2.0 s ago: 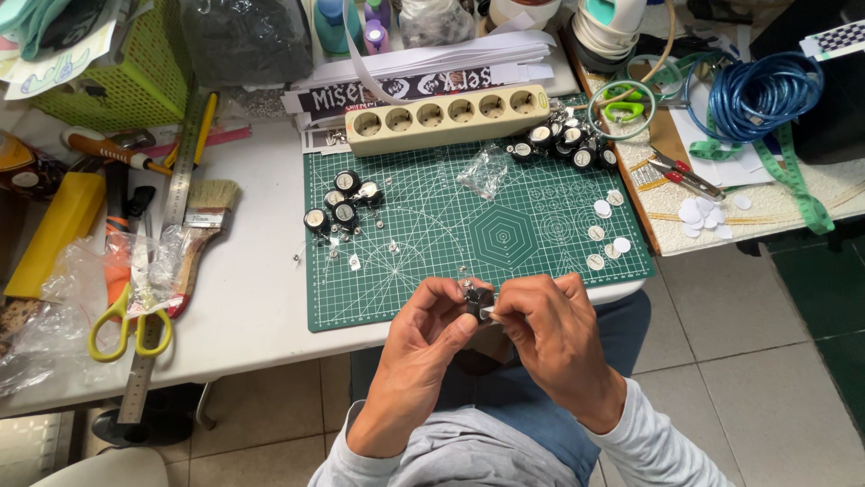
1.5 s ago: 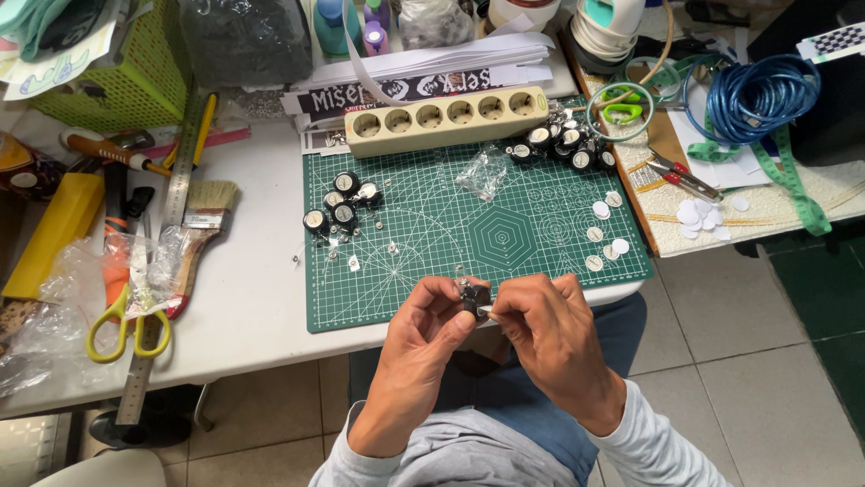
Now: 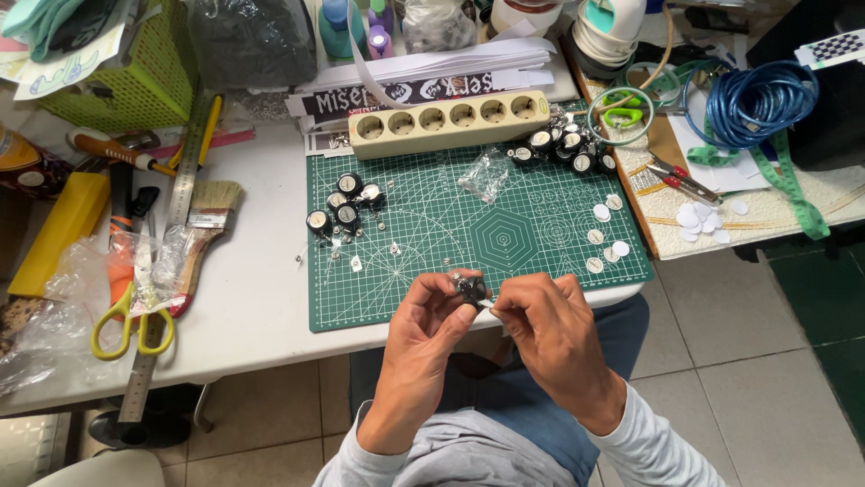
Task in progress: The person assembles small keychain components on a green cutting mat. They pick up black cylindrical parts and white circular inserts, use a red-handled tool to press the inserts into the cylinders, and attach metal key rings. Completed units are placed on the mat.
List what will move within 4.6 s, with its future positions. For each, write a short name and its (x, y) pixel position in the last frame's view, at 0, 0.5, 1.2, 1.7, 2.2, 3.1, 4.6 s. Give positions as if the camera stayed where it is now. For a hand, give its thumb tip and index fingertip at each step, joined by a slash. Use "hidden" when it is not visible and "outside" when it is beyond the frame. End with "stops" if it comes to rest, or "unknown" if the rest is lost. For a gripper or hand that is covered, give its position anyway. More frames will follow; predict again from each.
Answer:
black round badge reel: (472, 288) (462, 286) (452, 295) (430, 282) (435, 283) (451, 292) (458, 300)
small round logo sticker: (485, 304) (494, 309) (495, 299) (480, 303) (477, 284) (469, 302) (464, 305)
left hand: (470, 310)/(455, 293) (462, 304)/(448, 287) (433, 298)/(441, 280) (411, 289)/(412, 263) (417, 292)/(410, 270) (433, 308)/(436, 277) (445, 313)/(444, 284)
right hand: (491, 311)/(502, 304) (493, 311)/(504, 304) (508, 302)/(507, 297) (495, 304)/(498, 279) (490, 288)/(493, 262) (484, 306)/(489, 274) (483, 305)/(493, 270)

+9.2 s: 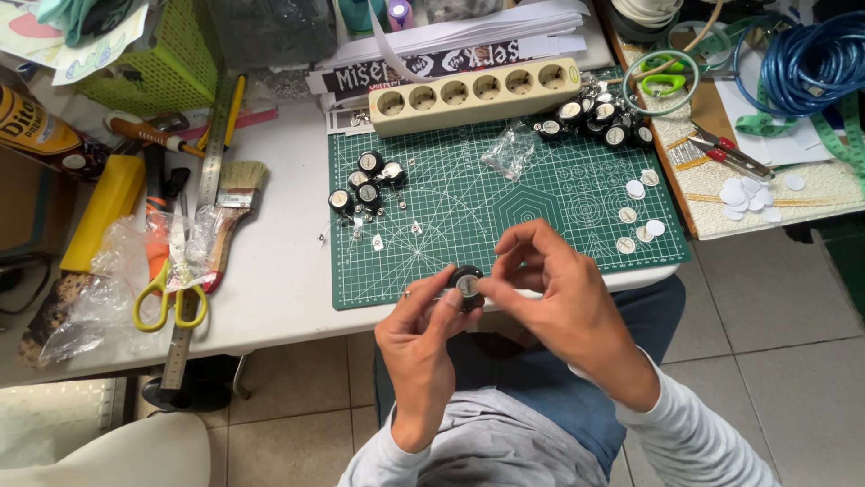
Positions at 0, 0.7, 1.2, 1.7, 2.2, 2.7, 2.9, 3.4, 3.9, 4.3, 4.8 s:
black round badge reel: (466, 284) (469, 278) (465, 280) (468, 280) (469, 273) (467, 271) (468, 270) (470, 269) (478, 269) (474, 273) (450, 278)
small round logo sticker: (468, 285) (472, 279) (471, 280) (469, 281) (470, 274) (467, 272) (468, 271) (472, 271) (478, 271) (474, 274) (444, 220)
left hand: (453, 294)/(452, 268) (461, 287)/(457, 263) (454, 281)/(455, 269) (459, 286)/(456, 264) (463, 285)/(454, 256) (462, 284)/(454, 254) (460, 283)/(454, 256) (453, 277)/(456, 253) (461, 271)/(463, 239) (467, 271)/(466, 248) (444, 275)/(442, 255)
right hand: (487, 282)/(501, 251) (479, 288)/(465, 259) (476, 281)/(460, 260) (473, 291)/(460, 256) (487, 273)/(466, 252) (478, 269)/(461, 251) (474, 280)/(461, 252) (488, 266)/(470, 245) (495, 266)/(477, 240) (486, 266)/(473, 248) (463, 278)/(452, 253)

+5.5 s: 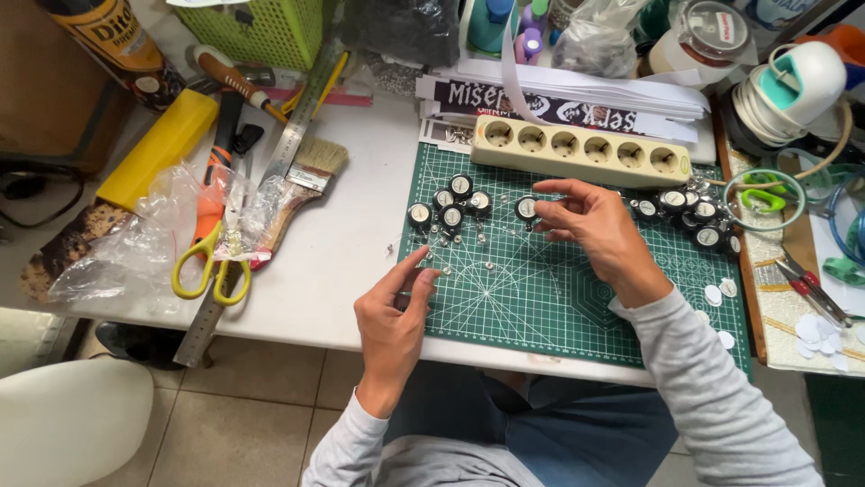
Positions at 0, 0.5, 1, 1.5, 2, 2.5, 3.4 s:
black round badge reel: (527, 208) (487, 213) (479, 214) (472, 215) stops
small round logo sticker: (527, 208) (487, 213) (479, 214) stops
black round badge reel: (672, 200) (672, 200) (672, 200) (672, 200) (677, 201) (682, 201) (587, 302)
left hand: (432, 271)/(426, 246) (432, 274)/(428, 251) (434, 276)/(430, 255) (435, 284)/(433, 261) (435, 276)/(431, 253) (459, 283)/(453, 258) (570, 312)/(587, 289)
right hand: (541, 206)/(534, 193) (504, 213)/(494, 202) (498, 213)/(486, 199) (486, 218)/(484, 203) (644, 194)/(651, 179) (679, 212)/(701, 190) (606, 336)/(642, 275)

